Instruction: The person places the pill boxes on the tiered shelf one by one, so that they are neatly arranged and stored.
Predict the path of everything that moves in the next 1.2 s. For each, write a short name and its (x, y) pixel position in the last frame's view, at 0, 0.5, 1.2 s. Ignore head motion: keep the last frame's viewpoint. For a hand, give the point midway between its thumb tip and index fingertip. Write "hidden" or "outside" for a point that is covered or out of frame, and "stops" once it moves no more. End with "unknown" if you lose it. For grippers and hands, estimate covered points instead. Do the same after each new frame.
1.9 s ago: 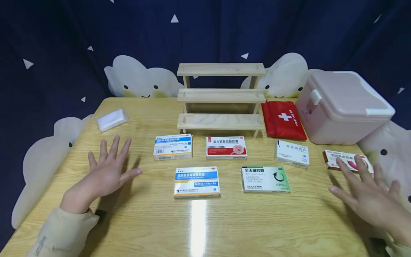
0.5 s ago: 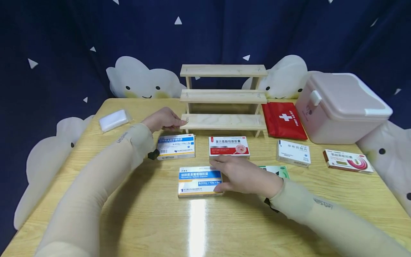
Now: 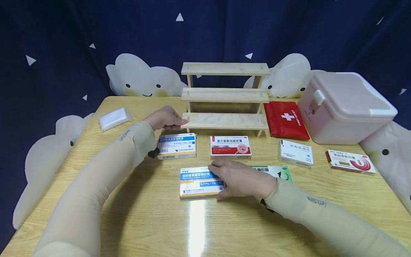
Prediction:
blue, white and orange pill box: (202, 182) (216, 153) (213, 72)
right hand: (214, 184) (229, 154) (225, 75)

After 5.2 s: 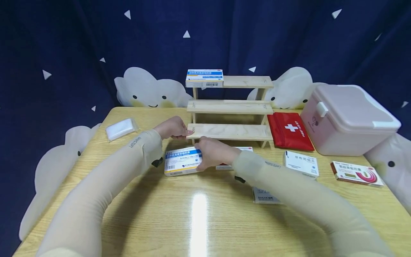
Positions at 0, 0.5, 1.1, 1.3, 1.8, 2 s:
blue, white and orange pill box with barcode: (184, 161) (207, 166) (258, 153) (267, 139) (275, 99) (271, 88)
right hand: (197, 160) (223, 164) (276, 152) (285, 140) (291, 101) (287, 88)

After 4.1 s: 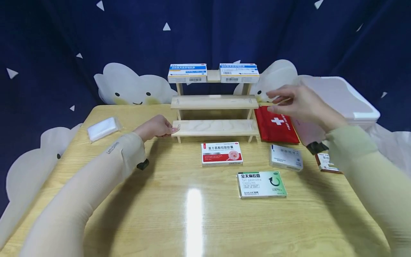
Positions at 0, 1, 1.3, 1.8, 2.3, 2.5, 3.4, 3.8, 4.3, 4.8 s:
red and white pill box: (222, 153) (222, 153) (222, 153) (221, 155) (226, 148) (227, 145) (210, 110) (195, 99) (192, 102) (190, 101)
right hand: (268, 102) (239, 155) (236, 154) (235, 155) (242, 149) (244, 147) (227, 113) (213, 101) (208, 101) (207, 99)

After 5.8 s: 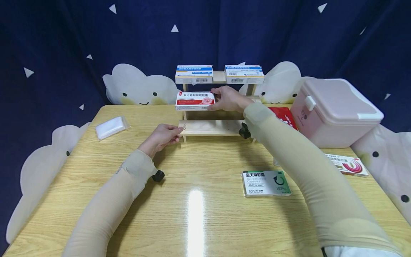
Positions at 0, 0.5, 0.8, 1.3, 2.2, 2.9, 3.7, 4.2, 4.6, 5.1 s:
green and white pill box: (266, 183) (266, 183) (266, 183) (266, 183) (268, 182) (268, 186) (272, 170) (270, 141) (264, 121) (255, 104)
right hand: (211, 99) (211, 98) (219, 102) (269, 136) (281, 182) (282, 187) (288, 173) (286, 144) (278, 122) (268, 106)

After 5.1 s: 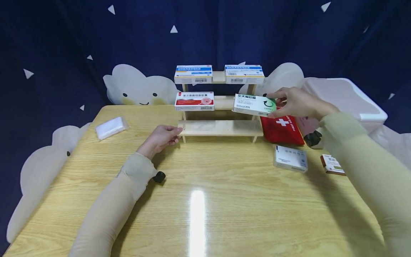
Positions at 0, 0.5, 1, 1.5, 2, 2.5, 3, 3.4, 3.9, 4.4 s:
green and white pill box: (254, 105) (249, 105) (245, 103) stops
right hand: (268, 106) (261, 105) (257, 103) (255, 101) (255, 100) (255, 101) (256, 100) (265, 97) (296, 118) (308, 155)

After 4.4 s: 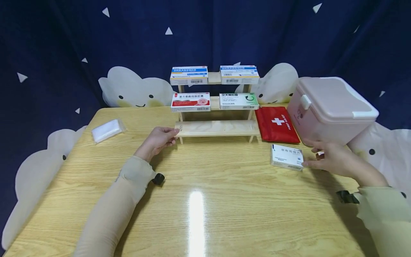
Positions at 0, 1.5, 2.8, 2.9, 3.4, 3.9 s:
small white pill box: (287, 157) (282, 157) (212, 133) (207, 133) (198, 129) (195, 129)
right hand: (303, 153) (291, 159) (222, 134) (217, 133) (208, 129) (206, 126)

